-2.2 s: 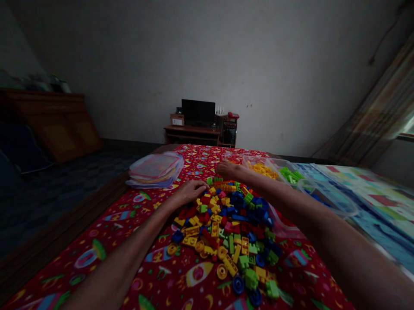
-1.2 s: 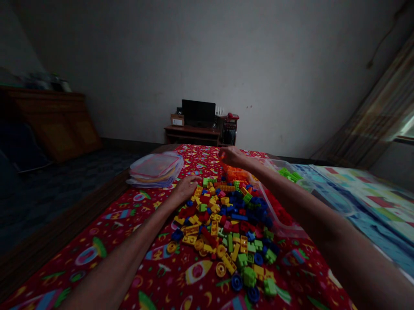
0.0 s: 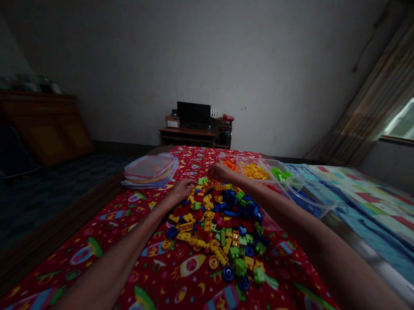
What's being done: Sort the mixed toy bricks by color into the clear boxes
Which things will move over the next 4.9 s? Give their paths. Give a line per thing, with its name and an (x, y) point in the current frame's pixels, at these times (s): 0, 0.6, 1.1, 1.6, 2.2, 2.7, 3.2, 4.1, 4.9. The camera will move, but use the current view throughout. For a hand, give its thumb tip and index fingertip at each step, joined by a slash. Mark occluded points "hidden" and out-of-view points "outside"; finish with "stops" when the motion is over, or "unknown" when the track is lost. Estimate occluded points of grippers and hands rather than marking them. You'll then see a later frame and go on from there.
small orange brick: (211, 175) (229, 153) hidden hidden hidden hidden hidden hidden hidden
large orange brick: hidden hidden hidden (236, 178) (220, 177) (232, 158) hidden hidden hidden
left hand: (194, 186)/(198, 186) (192, 186)/(198, 186) (192, 186)/(197, 186) (193, 186)/(198, 187) (213, 177)/(213, 175) (212, 175)/(208, 176) (217, 180)/(215, 178) (207, 171)/(207, 172) (206, 175)/(208, 178)
right hand: (211, 178)/(209, 178) (229, 153)/(229, 155) (239, 182)/(238, 182) (241, 175)/(245, 182) (231, 182)/(231, 188) (239, 161)/(236, 166) (217, 187)/(220, 188) unknown

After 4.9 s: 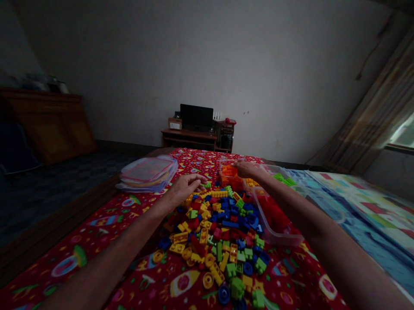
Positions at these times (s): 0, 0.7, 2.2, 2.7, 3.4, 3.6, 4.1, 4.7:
long yellow brick: (219, 194) (219, 194) (227, 192) (235, 199) (264, 162) hidden hidden hidden
handful of yellow bricks: hidden hidden hidden hidden hidden hidden (204, 213) (214, 214)
left hand: (205, 182)/(207, 184) (209, 190)/(212, 187) (229, 192)/(228, 182) (237, 199)/(237, 191) (201, 203)/(207, 196) (196, 203)/(200, 196) (197, 214)/(199, 210) (205, 217)/(210, 215)

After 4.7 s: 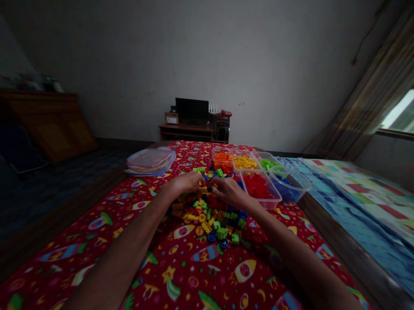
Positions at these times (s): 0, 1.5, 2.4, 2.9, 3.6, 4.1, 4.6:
handful of yellow bricks: (204, 189) (244, 154) hidden hidden hidden hidden hidden
handful of yellow bricks: hidden hidden hidden (202, 180) (211, 175) (218, 176) (249, 161)
left hand: (198, 192)/(203, 190) (201, 164)/(202, 165) (196, 191)/(197, 188) (200, 185)/(201, 182) (216, 181)/(213, 173) (220, 172)/(217, 177) (203, 166)/(203, 167)
right hand: (214, 188)/(209, 187) (242, 156)/(243, 152) (209, 197)/(207, 198) (219, 186)/(211, 178) (214, 184)/(213, 174) (221, 179)/(221, 182) (250, 164)/(251, 170)

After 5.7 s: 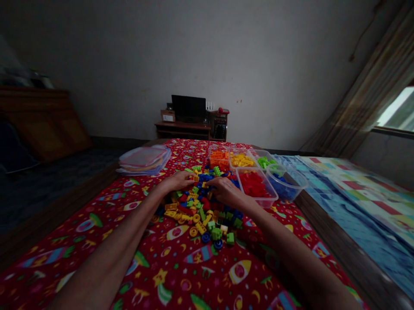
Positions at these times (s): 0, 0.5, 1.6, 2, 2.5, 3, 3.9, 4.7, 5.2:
handful of blue bricks: hidden hidden (208, 188) (212, 179) (284, 162) hidden hidden hidden hidden
left hand: (197, 183)/(197, 182) (189, 187)/(196, 184) (210, 182)/(206, 191) (206, 177)/(211, 182) (215, 202)/(219, 199) (207, 195)/(209, 194) (206, 184)/(208, 179) (217, 205)/(218, 206) (203, 192)/(201, 196)
right hand: (215, 192)/(204, 188) (214, 195)/(210, 188) (213, 195)/(204, 188) (213, 183)/(207, 179) (286, 165)/(282, 156) (226, 193)/(219, 186) (236, 175)/(230, 176) (238, 177)/(232, 178) (220, 195)/(216, 193)

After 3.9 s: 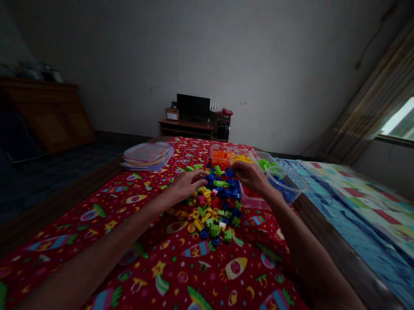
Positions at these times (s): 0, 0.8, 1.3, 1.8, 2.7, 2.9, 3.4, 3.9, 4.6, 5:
left hand: (207, 182)/(209, 177) (217, 202)/(217, 204) (203, 189)/(201, 193) (204, 190)/(210, 185) (204, 191)/(208, 192) (206, 194)/(208, 194) (209, 200)/(209, 195) (204, 198)/(204, 193) (208, 191)/(207, 179) (213, 193)/(217, 175)
right hand: (236, 174)/(231, 175) (239, 177)/(232, 177) (219, 193)/(216, 191) (239, 177)/(234, 177) (223, 188)/(213, 180) (223, 192)/(211, 188) (219, 192)/(213, 186) (224, 190)/(215, 183) (220, 187)/(213, 181) (210, 186)/(208, 185)

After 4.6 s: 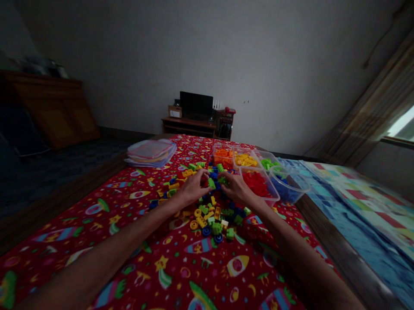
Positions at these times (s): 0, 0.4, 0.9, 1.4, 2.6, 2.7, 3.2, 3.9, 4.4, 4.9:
handful of green bricks: (221, 179) (220, 182) (241, 165) hidden hidden hidden hidden hidden hidden hidden
handful of green bricks: hidden hidden hidden hidden (225, 170) (224, 170) (221, 172) (266, 159) hidden hidden
left hand: (210, 188)/(210, 176) (215, 191)/(220, 172) (203, 184)/(210, 174) (191, 168)/(195, 167) (209, 163)/(209, 155) (211, 163)/(208, 153) (215, 168)/(214, 159) (208, 164)/(208, 160) (166, 176)/(167, 168) (197, 213)/(196, 181)
right hand: (223, 185)/(216, 179) (213, 184)/(210, 182) (236, 164)/(233, 166) (263, 149)/(265, 150) (226, 168)/(220, 162) (224, 170)/(217, 164) (222, 172)/(216, 170) (263, 148)/(262, 148) (234, 226)/(223, 204) (209, 220)/(201, 203)

